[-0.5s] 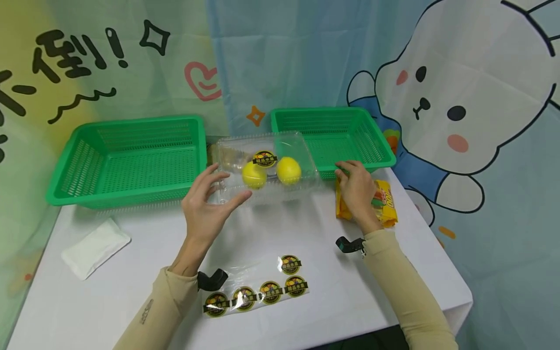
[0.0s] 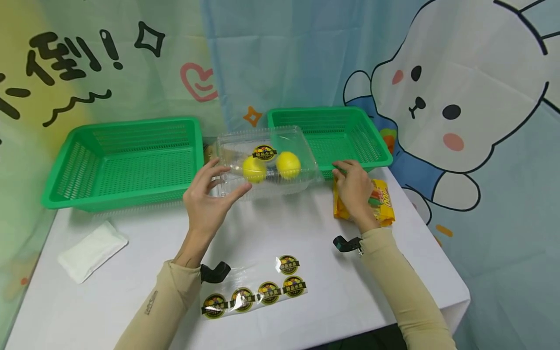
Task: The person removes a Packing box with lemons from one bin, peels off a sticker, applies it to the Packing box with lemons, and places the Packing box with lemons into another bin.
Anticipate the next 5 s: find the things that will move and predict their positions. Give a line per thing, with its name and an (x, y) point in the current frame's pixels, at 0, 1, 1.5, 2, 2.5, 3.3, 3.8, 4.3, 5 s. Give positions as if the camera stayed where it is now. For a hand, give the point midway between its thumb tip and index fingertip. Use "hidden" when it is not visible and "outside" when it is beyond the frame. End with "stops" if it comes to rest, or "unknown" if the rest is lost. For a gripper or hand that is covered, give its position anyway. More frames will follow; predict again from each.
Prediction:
clear plastic box with two lemons: (266, 161) (274, 150) (277, 146) (284, 140) (292, 136) (303, 131) (314, 130) (323, 127) (323, 131)
left hand: (247, 178) (256, 166) (260, 160) (267, 153) (277, 147) (289, 141) (299, 137) (311, 131) (314, 133)

